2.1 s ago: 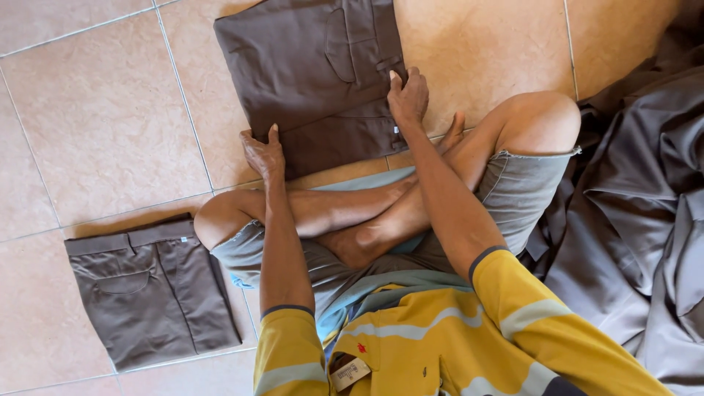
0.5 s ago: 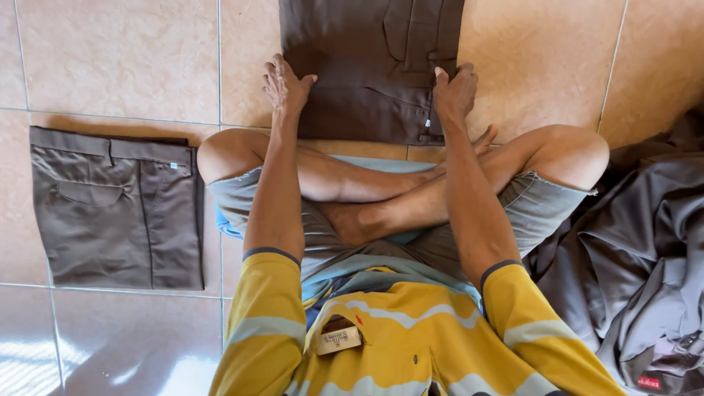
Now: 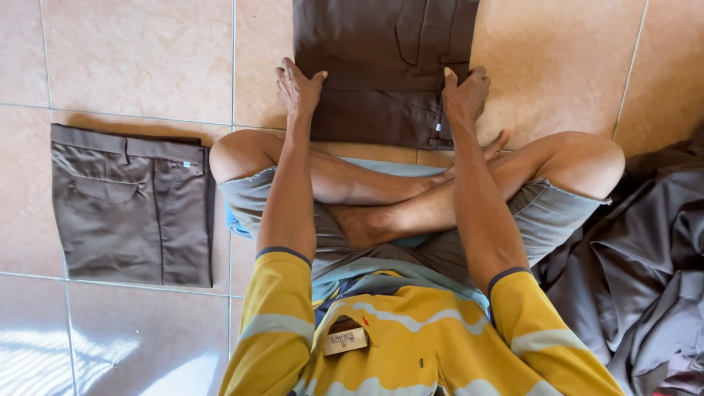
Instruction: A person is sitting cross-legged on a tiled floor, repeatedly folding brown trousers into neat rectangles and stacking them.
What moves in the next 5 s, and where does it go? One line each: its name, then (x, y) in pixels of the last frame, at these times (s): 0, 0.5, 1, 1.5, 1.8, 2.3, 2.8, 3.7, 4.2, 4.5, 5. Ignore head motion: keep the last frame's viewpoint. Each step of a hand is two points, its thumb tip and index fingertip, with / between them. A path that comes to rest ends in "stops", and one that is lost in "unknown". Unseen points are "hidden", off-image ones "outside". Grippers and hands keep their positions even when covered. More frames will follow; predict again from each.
folded brown trousers: (382, 62) (381, 63) (383, 59) (367, 51) (278, 47) (56, 205) (133, 221) (138, 197) stops
left hand: (325, 73)/(292, 66) (326, 72)/(290, 63) (323, 67)/(303, 61) (281, 63)/(280, 47) (174, 78)/(164, 67) outside (144, 279)/(151, 284) (143, 267)/(115, 295) (246, 77)/(167, 62) outside outside
right hand: (451, 69)/(468, 74) (453, 66)/(469, 73) (452, 58)/(462, 59) (436, 27)/(440, 19) outside (35, 113)/(50, 105) (187, 165)/(178, 149) (170, 135)/(159, 92) (402, 20)/outside (625, 24)/outside outside

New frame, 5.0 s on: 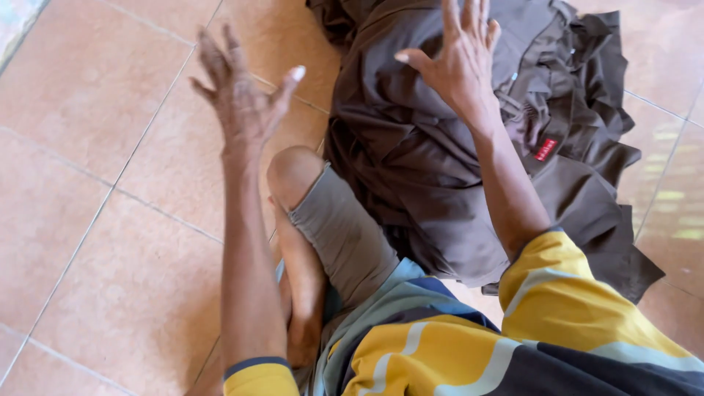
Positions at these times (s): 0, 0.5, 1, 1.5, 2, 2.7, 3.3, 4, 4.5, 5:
brown trousers with red label: (462, 93) (462, 93) (465, 106) (427, 98) (249, 99) (198, 249) (164, 283) (199, 269) (207, 269) (210, 272)
left hand: (302, 70)/(223, 25) (414, 90)/(364, 45) (415, 125)/(382, 102) (349, 123)/(342, 93) (148, 159)/(137, 159) (198, 309)/(185, 342) (127, 365)/(91, 385) (213, 321)/(184, 332) (181, 328)/(185, 329) (221, 301)/(189, 325)
right hand: (394, 54)/outside (432, 114)/(480, 71) (400, 161)/(413, 162) (394, 156)/(455, 81) (258, 119)/(243, 88) (211, 246)/(212, 193) (198, 306)/(199, 292) (232, 277)/(209, 255) (210, 276)/(219, 254) (225, 275)/(216, 267)

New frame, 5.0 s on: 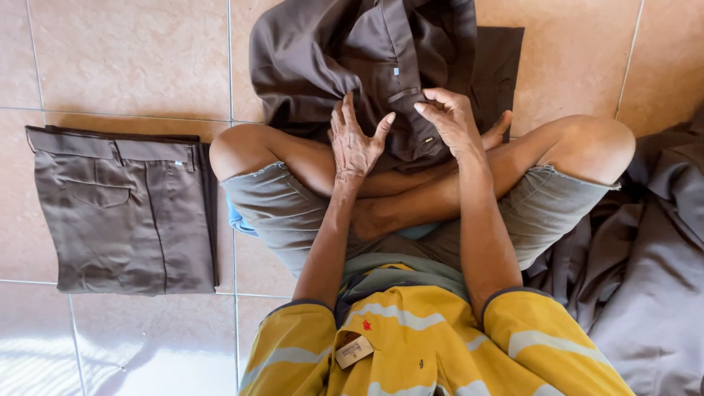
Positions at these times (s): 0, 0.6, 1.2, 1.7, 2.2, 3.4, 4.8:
brown trousers with red label: (368, 72) (372, 71) (367, 85) (368, 82) (383, 85) (381, 95) (338, 77)
left hand: (394, 118)/(348, 92) (392, 117)/(386, 94) (283, 84)/(284, 86) (254, 44)/(249, 48) (416, 111)/(422, 88) (324, 81)/(320, 56) (192, 62)/(201, 73)
right hand: (415, 106)/(418, 90) (406, 113)/(393, 103) (441, 154)/(416, 119) (445, 141)/(451, 147) (437, 158)/(447, 111) (433, 157)/(420, 142) (394, 147)/(406, 93)

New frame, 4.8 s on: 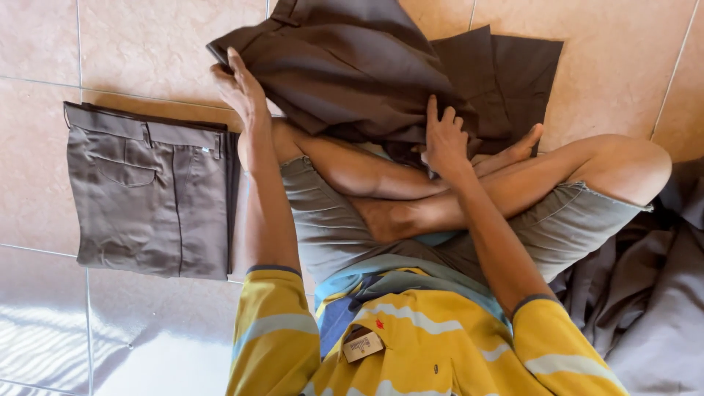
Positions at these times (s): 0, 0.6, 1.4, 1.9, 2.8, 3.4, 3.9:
brown trousers with red label: (368, 77) (385, 75) (419, 50) (429, 39) (420, 52) (427, 61) (422, 72)
left hand: (228, 51)/(234, 63) (222, 54)/(229, 59) (216, 74)/(215, 83) (217, 75)/(214, 90) (223, 79)/(219, 90) (214, 78)/(215, 86) (215, 81)/(218, 90)
right hand: (417, 151)/(434, 98) (402, 146)/(394, 119) (476, 75)/(485, 77) (456, 11)/(449, 5) unknown

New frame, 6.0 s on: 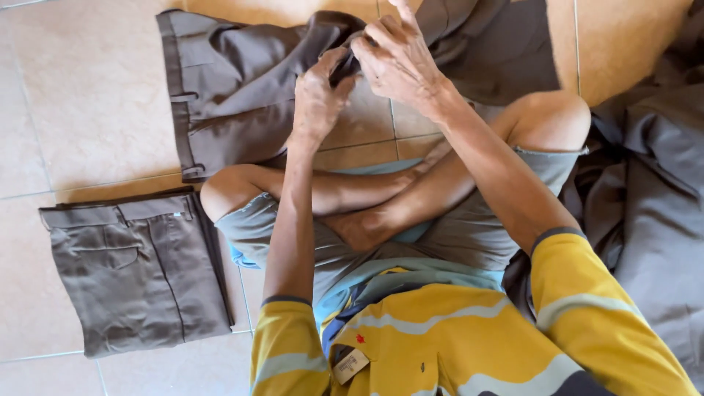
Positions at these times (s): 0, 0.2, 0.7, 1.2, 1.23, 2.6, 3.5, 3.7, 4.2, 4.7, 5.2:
brown trousers with red label: (330, 72) (309, 54) (264, 68) (233, 53) (236, 51) (311, 81) (271, 84) (273, 83) (306, 83) (309, 79) (307, 93)
left hand: (350, 77)/(345, 53) (293, 46)/(300, 32) (170, 34)/(175, 28) (105, 38)/(103, 20) (104, 40)/(102, 26) (296, 119)/(278, 96) (352, 117)/(351, 88) (349, 119)/(357, 99) (286, 77)/(245, 66) (312, 93)/(306, 88) (236, 107)/(226, 87)
right hand: (369, 46)/(369, 50) (344, 52)/(339, 42) (344, 75)/(339, 69) (390, 65)/(386, 57) (390, 76)/(386, 67) (435, 91)/(433, 77) (345, 81)/(366, 78) (366, 69)/(380, 79) (427, 64)/(442, 28) (417, 83)/(431, 70) (437, 90)/(445, 67)

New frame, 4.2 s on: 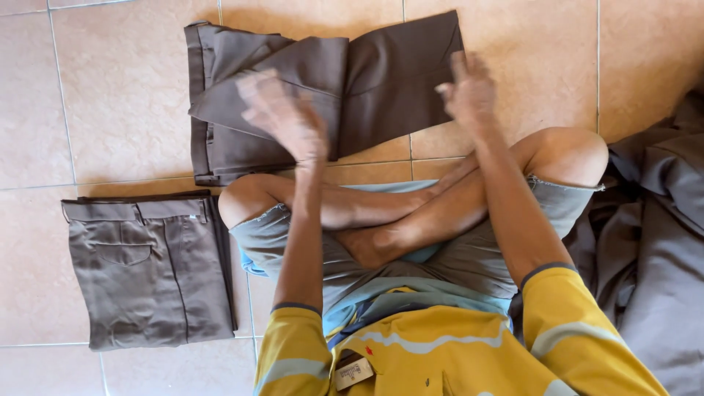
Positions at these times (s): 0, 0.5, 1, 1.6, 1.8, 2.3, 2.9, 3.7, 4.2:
brown trousers with red label: (324, 99) (327, 95) (324, 108) (348, 111) (349, 111) (349, 79) (337, 94) (312, 67) (341, 56)
left hand: (306, 93)/(268, 81) (329, 108)/(323, 103) (254, 116)/(246, 97) (364, 169)/(352, 139) (379, 176)/(359, 138) (374, 157)/(372, 142) (306, 135)/(308, 124) (258, 75)/(240, 63) (248, 117)/(254, 111)
right hand: (444, 88)/(461, 55) (433, 107)/(447, 94) (452, 114)/(462, 92) (411, 84)/(405, 69) (367, 84)/(367, 79) (434, 20)/(439, 12) (456, 121)/(448, 82) (515, 25)/(523, 34) (568, 15)/(563, 5)

